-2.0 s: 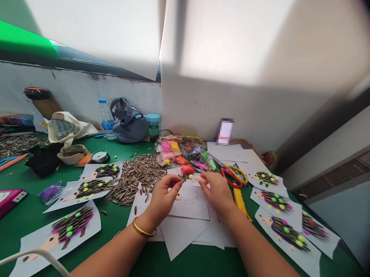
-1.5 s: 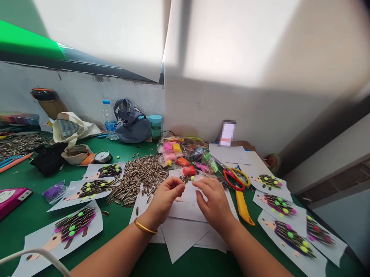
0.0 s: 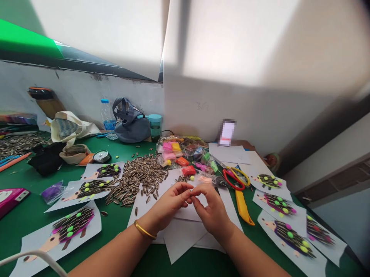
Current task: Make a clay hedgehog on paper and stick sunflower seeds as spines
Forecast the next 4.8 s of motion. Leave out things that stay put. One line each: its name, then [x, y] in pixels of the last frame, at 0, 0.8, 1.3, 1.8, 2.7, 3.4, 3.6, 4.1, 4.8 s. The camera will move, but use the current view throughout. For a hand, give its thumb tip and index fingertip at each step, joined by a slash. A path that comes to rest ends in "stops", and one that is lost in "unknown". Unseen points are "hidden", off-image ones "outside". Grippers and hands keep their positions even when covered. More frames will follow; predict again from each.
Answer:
white paper with hedgehog outline and clay face: [187, 211] [187, 211] [187, 211] [187, 211] [185, 202] [186, 207] [191, 209] stops
small piece of brown clay: [191, 194] [191, 195] hidden hidden hidden hidden hidden hidden [196, 200]
left hand: [192, 191]/[193, 188] [193, 192]/[189, 198] [186, 183]/[184, 193] [170, 171]/[171, 170] [169, 172]/[169, 174] [178, 179]/[176, 175] [180, 180]/[179, 179] [196, 199]/[195, 204] [197, 201]/[196, 201]
right hand: [195, 196]/[193, 195] [193, 197]/[188, 194] [197, 192]/[191, 184] [187, 229]/[186, 208] [192, 213]/[189, 214] [202, 206]/[199, 201] [203, 197]/[199, 192] [194, 201]/[191, 198] [200, 200]/[195, 199]

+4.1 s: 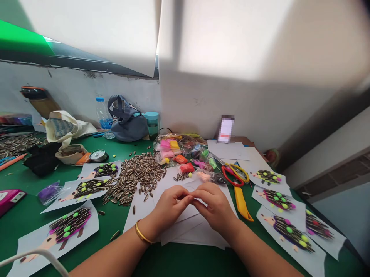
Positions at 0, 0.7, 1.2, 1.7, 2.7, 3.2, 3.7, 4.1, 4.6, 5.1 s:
small piece of brown clay: hidden [194, 197] [192, 200] [202, 187] [195, 197] [193, 198] [195, 198] stops
left hand: [194, 197]/[193, 202] [195, 199]/[193, 199] [190, 200]/[193, 204] [183, 186]/[183, 189] [184, 190]/[184, 192] [180, 182]/[178, 188] stops
right hand: [192, 199]/[189, 196] [197, 197]/[193, 196] [197, 200]/[193, 201] [206, 188]/[203, 190] [198, 197]/[195, 198] [199, 199]/[191, 198] [200, 200]/[201, 198] [201, 196]/[201, 195] [205, 203]/[197, 201] [204, 202]/[196, 199]

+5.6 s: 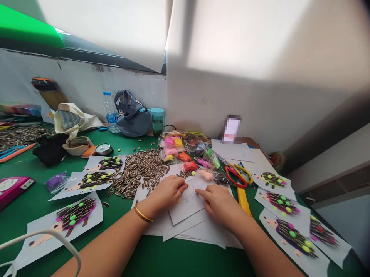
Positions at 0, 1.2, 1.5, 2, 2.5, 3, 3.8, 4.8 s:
right hand: [207, 200]/[196, 193] [211, 202]/[199, 198] [211, 202]/[199, 196] [213, 196]/[203, 188] [209, 197]/[199, 190] [209, 198]/[197, 191] stops

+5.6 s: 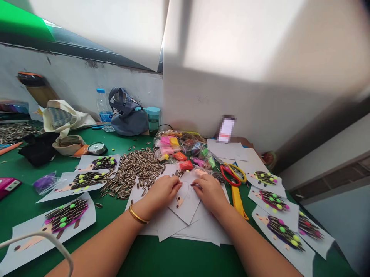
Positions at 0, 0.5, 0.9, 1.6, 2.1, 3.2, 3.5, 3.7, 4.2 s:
left hand: [181, 185]/[178, 189] [181, 184]/[178, 188] [181, 184]/[178, 189] [181, 184]/[178, 189] [181, 184]/[178, 188] [181, 184]/[178, 188] [181, 185]/[178, 189] [181, 185]/[180, 187] [186, 194]/[189, 192]
right hand: [195, 187]/[192, 185] [195, 186]/[193, 187] [193, 189]/[193, 190] [199, 191]/[190, 189] [198, 194]/[188, 191] [198, 193]/[188, 189] [199, 193]/[191, 191] stops

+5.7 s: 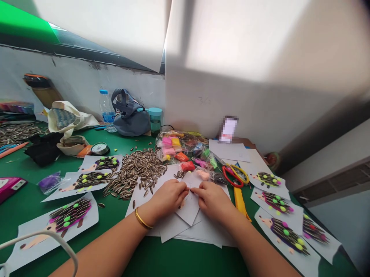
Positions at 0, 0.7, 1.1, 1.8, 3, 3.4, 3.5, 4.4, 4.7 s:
right hand: [201, 197]/[191, 191] [201, 198]/[191, 191] [202, 197]/[191, 189] [202, 198]/[192, 191] [202, 199]/[190, 190] [202, 199]/[191, 195] [202, 199]/[192, 193] [200, 187]/[198, 189] [201, 187]/[198, 188]

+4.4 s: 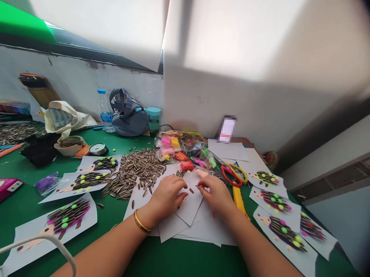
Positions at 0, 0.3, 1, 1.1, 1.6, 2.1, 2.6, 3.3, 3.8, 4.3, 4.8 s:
right hand: [199, 187]/[198, 188] [200, 187]/[197, 187] [204, 193]/[196, 189] [205, 193]/[197, 191] [205, 195]/[197, 192] [206, 195]/[198, 191] [206, 198]/[196, 191] [207, 195]/[199, 186] [207, 198]/[198, 192] [209, 195]/[200, 187] [208, 199]/[200, 196]

